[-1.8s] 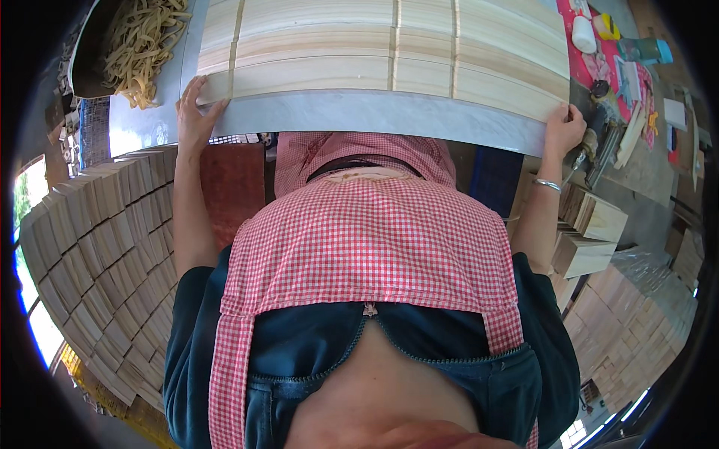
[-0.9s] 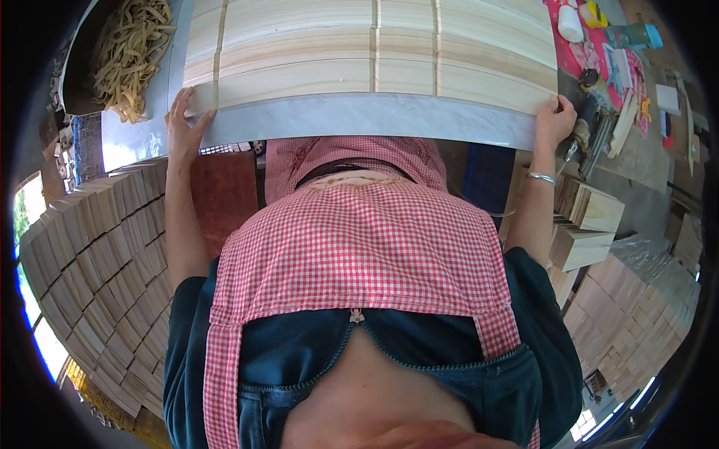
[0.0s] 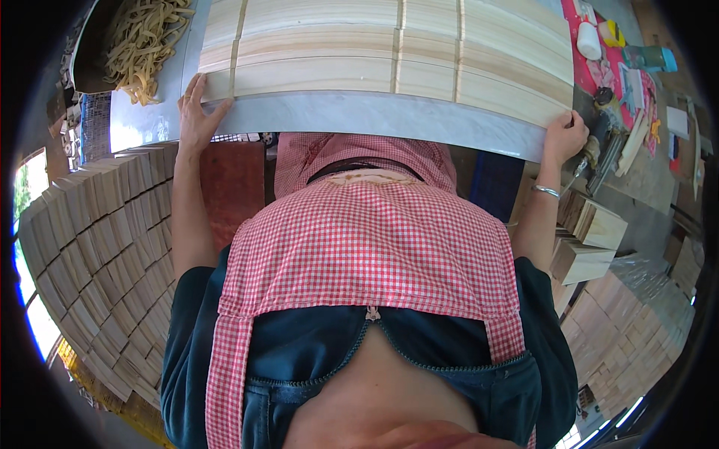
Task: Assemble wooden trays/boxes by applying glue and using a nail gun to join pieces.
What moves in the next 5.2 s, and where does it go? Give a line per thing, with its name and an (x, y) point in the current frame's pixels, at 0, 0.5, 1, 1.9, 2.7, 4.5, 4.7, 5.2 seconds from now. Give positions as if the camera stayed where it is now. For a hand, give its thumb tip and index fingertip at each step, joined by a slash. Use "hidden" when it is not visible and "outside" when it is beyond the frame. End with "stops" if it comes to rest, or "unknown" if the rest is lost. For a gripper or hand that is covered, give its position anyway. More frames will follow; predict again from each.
panel of grooved wooden slats: (388, 36) (397, 32) (380, 36) (392, 36) (405, 27) (399, 17) stops
left hand: (226, 101)/(207, 77) (220, 98)/(199, 76) (220, 104)/(195, 77) (207, 103)/(196, 79) (240, 99)/(226, 65) (219, 47)/(206, 41) stops
right hand: (568, 116)/(571, 111) (566, 122)/(570, 117) (570, 122)/(576, 118) (563, 123)/(569, 116) (546, 119)/(567, 108) (571, 87)/(573, 81) stops

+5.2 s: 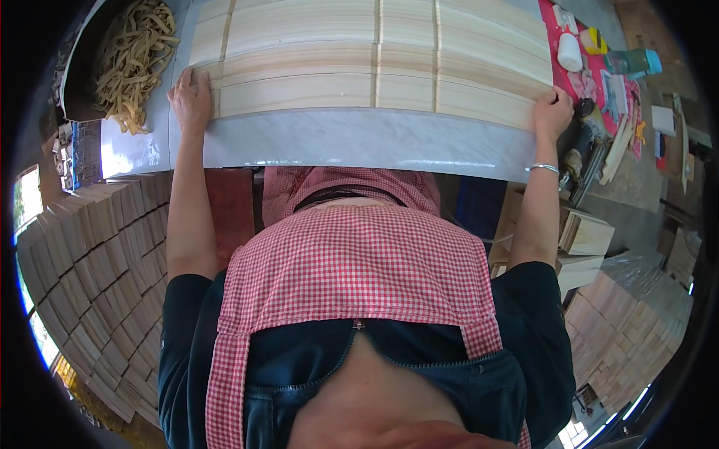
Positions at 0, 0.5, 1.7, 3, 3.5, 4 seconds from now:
left hand: (203, 76)/(191, 70) (205, 77)/(192, 71) (205, 76)/(195, 67) (208, 37)/(198, 28) (210, 36)/(200, 27) (212, 33)/(202, 23)
right hand: (551, 94)/(552, 87) (551, 95)/(552, 88) (551, 95)/(552, 90) (542, 53)/(545, 47) unknown

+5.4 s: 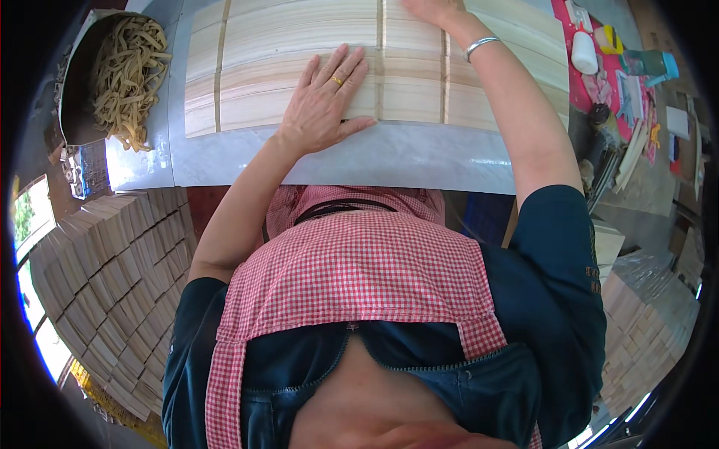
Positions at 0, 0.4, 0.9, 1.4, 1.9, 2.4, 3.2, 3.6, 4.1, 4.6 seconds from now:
panel of grooved wooden slats: (376, 48) (376, 45) (382, 46) (387, 40) (387, 36) (386, 38) (386, 42) (380, 52) (380, 44) (380, 44)
right hand: outside (441, 16)/(445, 7) (570, 99)/(573, 94) (560, 99)/(565, 93) (559, 98)/(565, 91) (560, 99)/(564, 90) (558, 125)/(563, 118) (562, 125)/(569, 116) (580, 59)/(601, 58) (581, 44)/(601, 53)

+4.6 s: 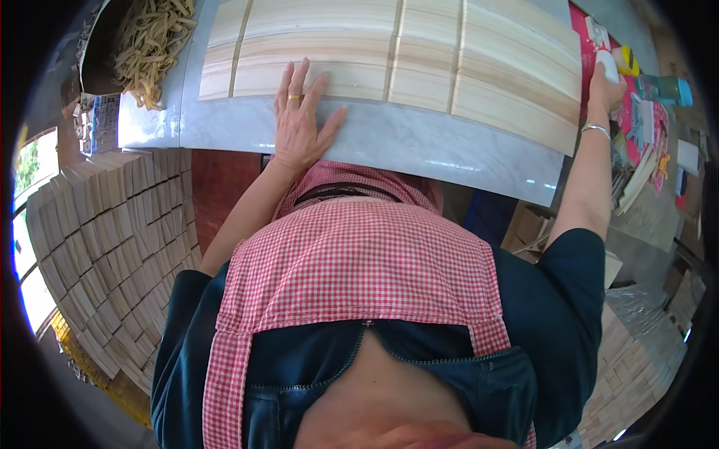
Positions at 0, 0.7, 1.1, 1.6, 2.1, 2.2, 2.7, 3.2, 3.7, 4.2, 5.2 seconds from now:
white glue bottle with red nozzle: (607, 65) (622, 85) (529, 10) (512, 30) (504, 142) (504, 146) (476, 1) (451, 5) (447, 94) (447, 41) outside
left hand: (340, 112)/(325, 79) (402, 109)/(401, 57) (409, 109)/(399, 52) (411, 109)/(399, 54) (415, 107)/(403, 50) (415, 107)/(402, 50) (395, 109)/(386, 48) (348, 109)/(343, 54) (349, 101)/(343, 50) (351, 103)/(345, 52) (252, 23)/(244, 0)
right hand: (595, 58)/(614, 71) (629, 88)/(623, 99) (537, 9)/(541, 20) (513, 28)/(528, 39) (509, 140)/(523, 141) (510, 143)/(524, 143) (486, 3)/(494, 16) (458, 4)/(478, 18) (456, 86)/(473, 92) (451, 37)/(480, 45) outside

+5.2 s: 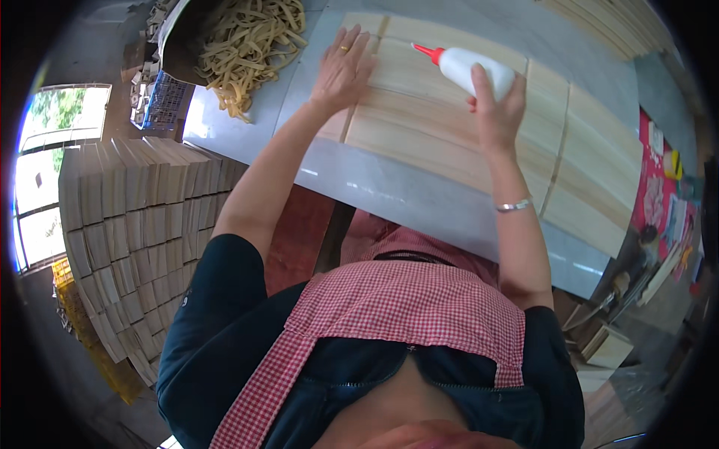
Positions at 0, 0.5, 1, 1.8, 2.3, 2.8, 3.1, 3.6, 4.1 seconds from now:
white glue bottle with red nozzle: (473, 72) (429, 28) (413, 93) (436, 143) (562, 98) (544, 189) (535, 230) (521, 182) (437, 109)
left hand: (373, 65)/(368, 37) (364, 49)/(364, 31) (351, 76)/(354, 54) (345, 84)/(346, 61) (436, 161)/(443, 106) (437, 166)/(445, 113) (438, 165)/(444, 113) (516, 211)/(521, 178) (445, 124)/(435, 107)
right hand: (477, 69)/(492, 73) (426, 22)/(456, 30) (415, 85)/(440, 88) (443, 141)/(464, 138) (568, 97)/(581, 111) (546, 191)/(564, 195) (541, 231)/(554, 230) (555, 209)/(542, 181) (532, 113)/(516, 82)

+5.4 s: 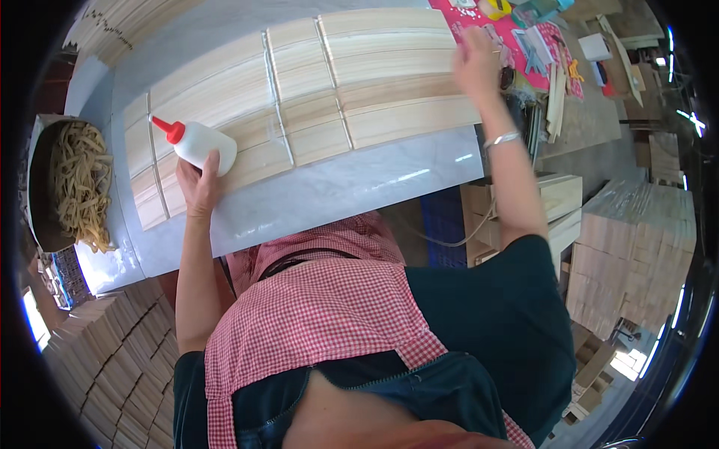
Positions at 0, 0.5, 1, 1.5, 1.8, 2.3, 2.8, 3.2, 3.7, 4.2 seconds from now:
white glue bottle with red nozzle: (202, 146) (194, 148) (190, 135) (423, 79) (466, 98) (513, 89) (410, 84) (425, 84) (440, 87) (525, 78)
pale pink rag: (498, 47) (498, 47) (498, 47) (498, 47) (498, 47) (498, 47) (482, 51) (464, 50) (510, 49) (539, 53)
left hand: (212, 155)/(201, 142) (200, 153)/(191, 142) (196, 134)/(191, 126) (434, 81)/(425, 83) (475, 90)/(473, 103) (493, 108)/(487, 103) (425, 104)/(399, 88) (428, 107)/(412, 79) (449, 100)/(434, 77) (456, 103)/(436, 71)
right hand: (439, 59)/(438, 46) (490, 54)/(502, 51) (497, 126)/(517, 115) (454, 112)/(467, 106) (456, 117)/(482, 103) (506, 105)/(527, 91) (483, 40)/(486, 39) (469, 51)/(467, 45) (502, 43)/(520, 41) (528, 88)/(539, 82)

